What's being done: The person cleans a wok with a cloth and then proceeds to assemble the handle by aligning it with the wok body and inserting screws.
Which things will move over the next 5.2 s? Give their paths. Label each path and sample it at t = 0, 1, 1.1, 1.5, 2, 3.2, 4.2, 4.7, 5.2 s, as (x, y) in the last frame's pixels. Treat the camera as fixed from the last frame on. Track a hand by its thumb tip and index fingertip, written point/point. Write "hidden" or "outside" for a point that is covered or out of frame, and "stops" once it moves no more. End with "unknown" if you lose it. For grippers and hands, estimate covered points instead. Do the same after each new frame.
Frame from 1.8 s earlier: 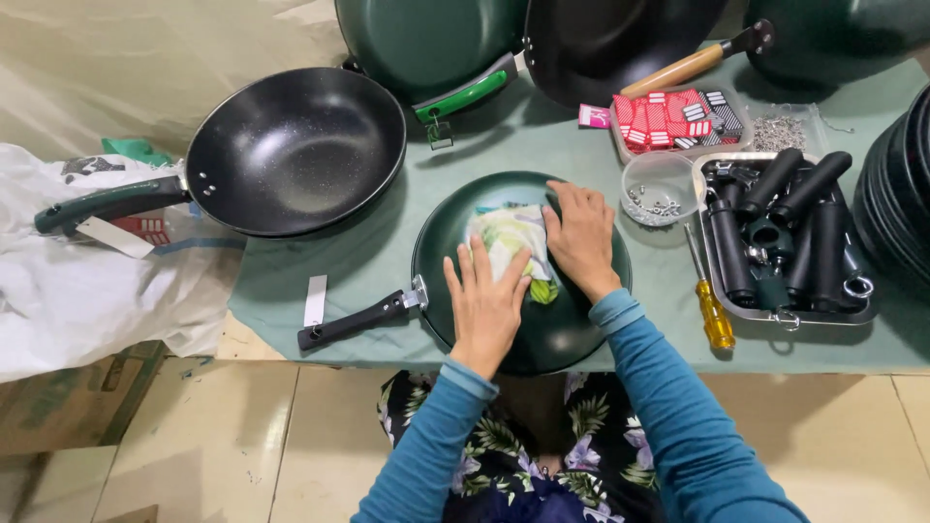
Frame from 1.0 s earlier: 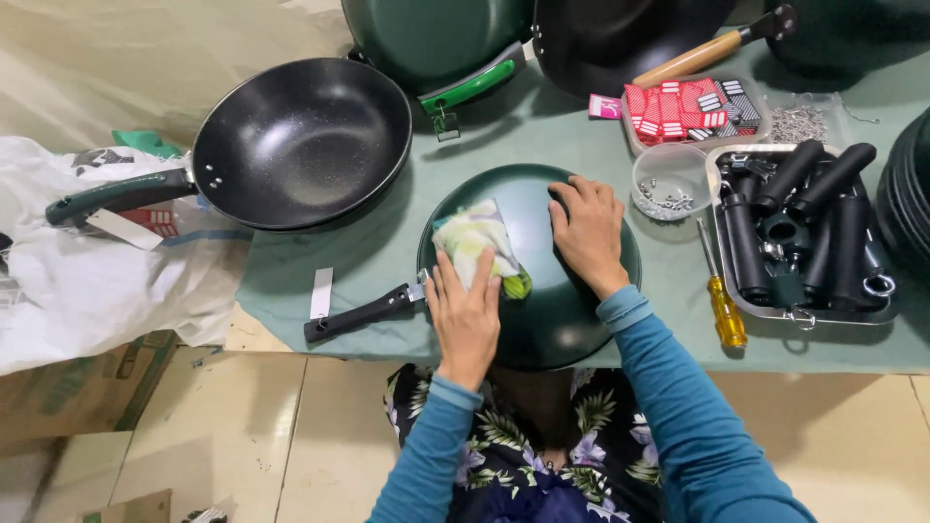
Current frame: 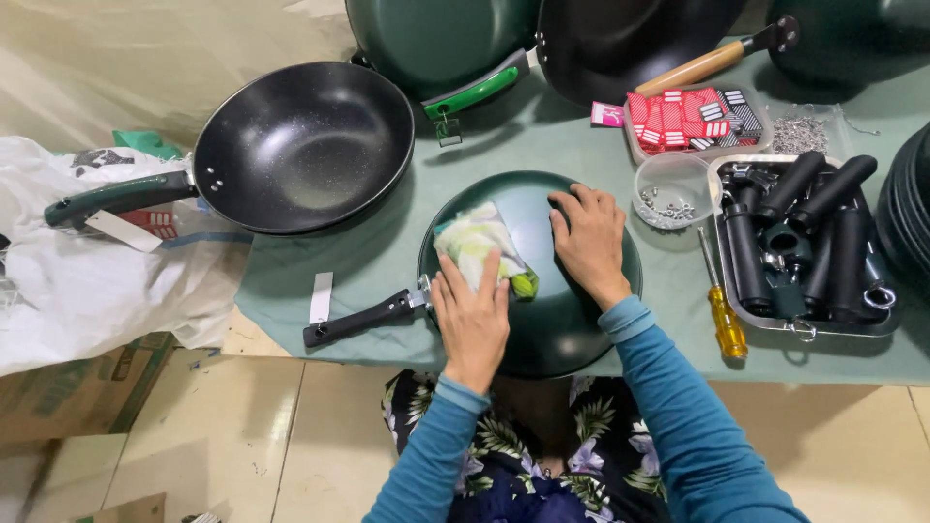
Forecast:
green and white cloth: (482, 250) (541, 204) (541, 204) (547, 186) (574, 233) (591, 221) (564, 251) (545, 214) (528, 212)
left hand: (508, 280)/(495, 249) (536, 259)/(509, 190) (543, 256)/(511, 183) (537, 220)/(501, 178) (535, 226)/(513, 188) (535, 221)/(511, 189) (529, 222)/(511, 191) (523, 218)/(512, 181) (554, 246)/(535, 210)
right hand: (552, 210)/(553, 198) (520, 229)/(517, 192) (526, 224)/(520, 197) (540, 193)/(526, 177) (544, 257)/(554, 242) (571, 224)/(581, 200) (519, 280)/(527, 247) (520, 226)/(512, 199) (618, 183)/(599, 167)

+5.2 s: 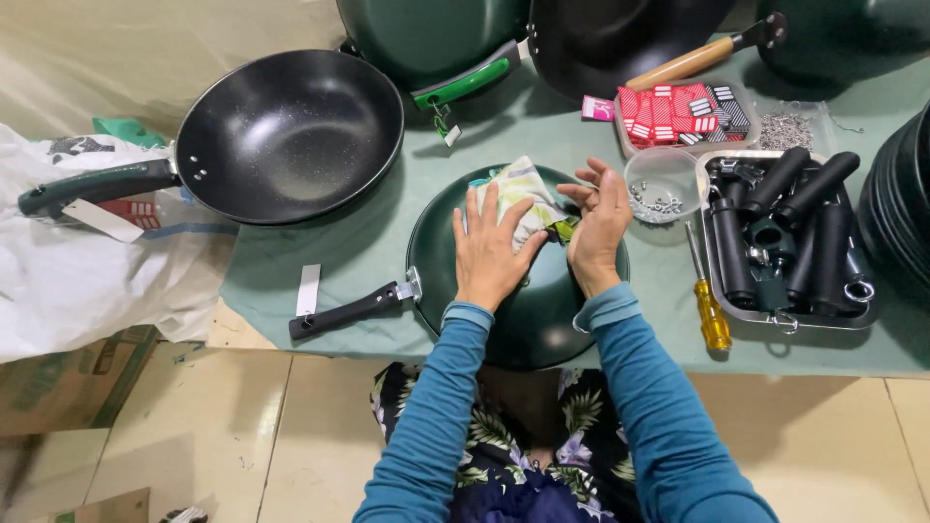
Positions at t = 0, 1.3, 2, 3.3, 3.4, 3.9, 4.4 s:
green and white cloth: (523, 203) (463, 267) (474, 244) (509, 204) (508, 202) (500, 197) (515, 208)
left hand: (548, 237)/(530, 202) (492, 293)/(456, 262) (505, 273)/(474, 241) (525, 260)/(525, 201) (520, 250)/(522, 199) (503, 231)/(502, 189) (515, 236)/(491, 190)
right hand: (612, 175)/(594, 159) (584, 178)/(565, 171) (580, 174)/(560, 168) (544, 191)/(535, 173) (543, 191)/(533, 173) (519, 207)/(510, 180) (527, 209)/(522, 202)

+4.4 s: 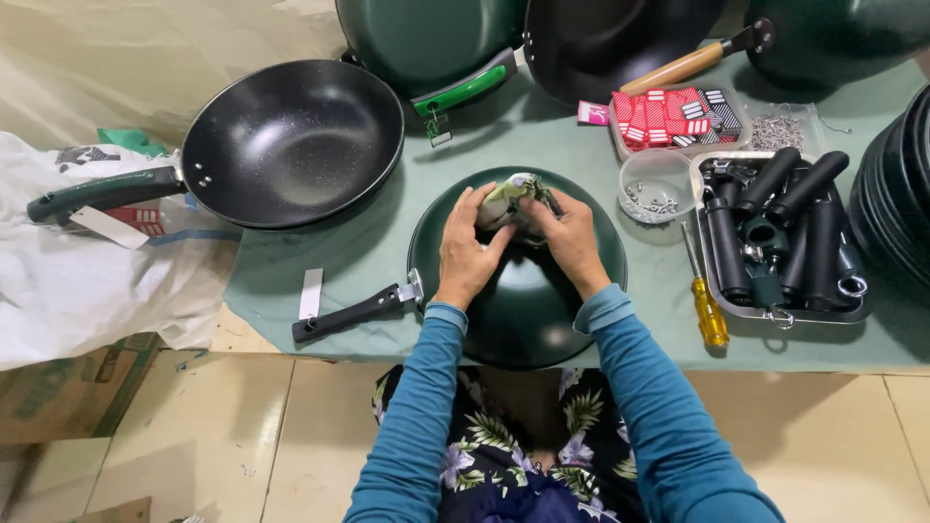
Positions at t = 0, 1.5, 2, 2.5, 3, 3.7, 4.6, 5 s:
green and white cloth: (514, 205) (512, 236) (496, 224) (504, 230) (533, 200) (539, 229) (582, 271) (582, 289)
left hand: (515, 232)/(491, 187) (456, 197)/(474, 181) (491, 227)/(476, 183) (464, 198)/(457, 181) (456, 200)/(453, 182) (376, 285)/(378, 270) (360, 285)/(393, 290) (339, 309)/(370, 305)
right hand: (526, 205)/(521, 198) (527, 211)/(530, 215) (511, 219)/(488, 206) (492, 238)/(494, 211) (530, 199)/(539, 175) (536, 231)/(538, 206) (582, 285)/(599, 251) (585, 301)/(605, 267)

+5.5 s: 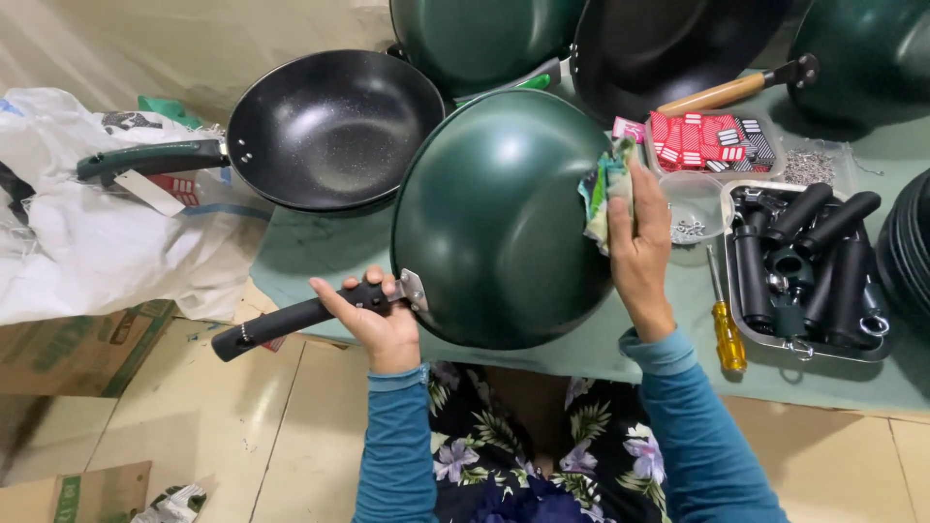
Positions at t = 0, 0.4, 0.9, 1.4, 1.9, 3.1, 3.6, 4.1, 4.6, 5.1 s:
green wok with black interior and tagged handle: (506, 221) (557, 216) (582, 284) (570, 305) (565, 261) (580, 270) stops
green and white cloth: (609, 195) (434, 242) (582, 229) (651, 343) (601, 366) (523, 245) (570, 253) (573, 316) (525, 309) (540, 338)
left hand: (303, 283)/(350, 284) (333, 268)/(362, 284) (369, 266)/(387, 282) (347, 253)/(366, 278) (389, 258)/(402, 263) (458, 291)/(459, 279) stops
right hand: (609, 200)/(628, 161) (422, 276)/(390, 254) (565, 221)/(589, 182) (647, 345)/(657, 315) (597, 359)/(606, 340) (520, 257)/(516, 230) (579, 258)/(567, 234) (580, 295)/(576, 290) (536, 299)/(528, 299) (535, 337)/(534, 315)

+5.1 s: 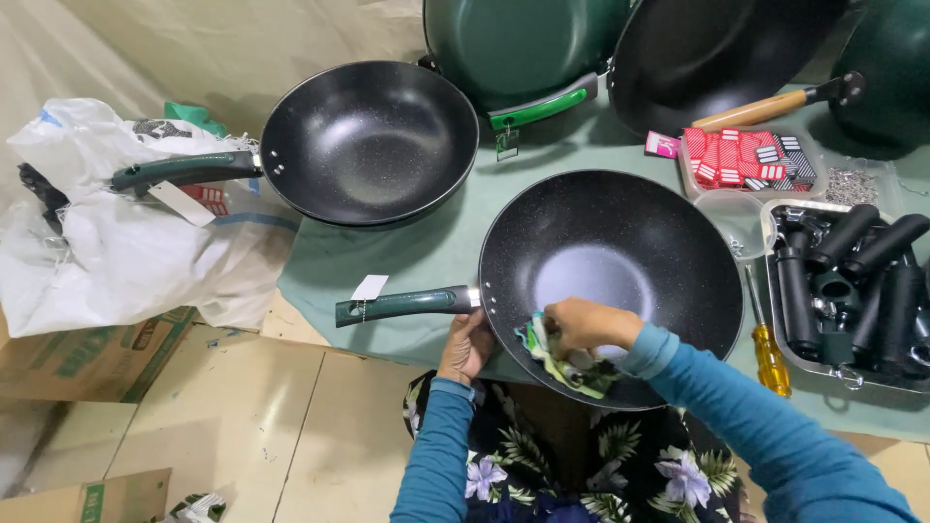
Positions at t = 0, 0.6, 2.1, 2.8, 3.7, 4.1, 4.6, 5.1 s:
green and white cloth: (562, 357) (494, 273) (508, 247) (591, 210) (643, 315) (512, 326) (575, 329) (594, 330)
right hand: (557, 357)/(555, 334) (504, 278)/(487, 248) (525, 246)/(500, 227) (573, 214)/(559, 206) (643, 302)/(641, 301) (507, 326)/(508, 308) (581, 316)/(569, 302) (595, 312)/(582, 300)

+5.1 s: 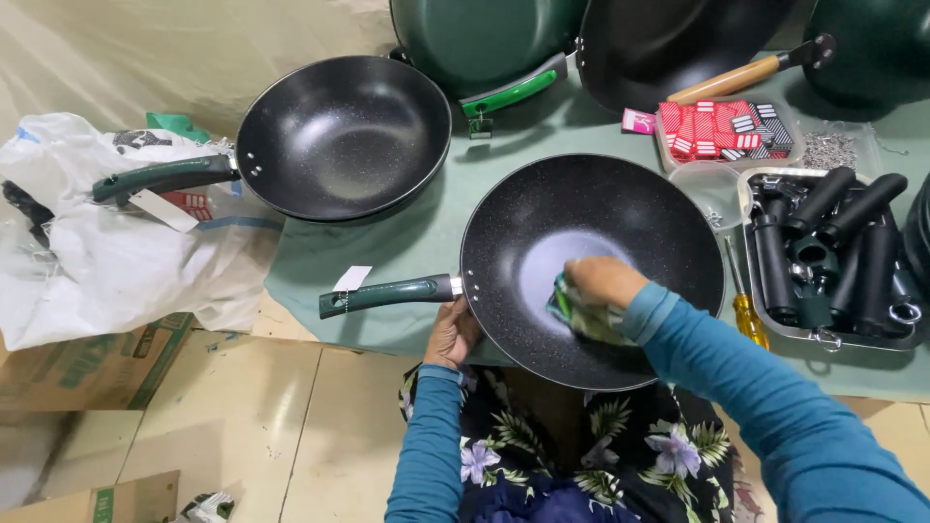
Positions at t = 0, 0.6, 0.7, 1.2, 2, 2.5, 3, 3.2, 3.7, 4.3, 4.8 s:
green and white cloth: (584, 308) (560, 316) (574, 289) (507, 259) (501, 228) (473, 218) (620, 188) (666, 228) (592, 356) (454, 301) (373, 278)
left hand: (467, 297)/(472, 290) (467, 296)/(470, 287) (464, 298)/(468, 290) (464, 296)/(470, 286) (465, 295)/(470, 284) (462, 298)/(459, 296) (464, 299)/(463, 293) (462, 301)/(463, 295) (461, 298)/(455, 299) (462, 297)/(452, 300) (412, 322)/(401, 321)
right hand: (584, 290)/(572, 278) (559, 302)/(539, 287) (563, 273)/(554, 259) (518, 253)/(499, 236) (513, 227)/(498, 199) (486, 226)/(456, 203) (627, 182)/(629, 158) (676, 217)/(680, 199) (593, 346)/(597, 342) (463, 295)/(447, 273) (378, 294)/(358, 282)

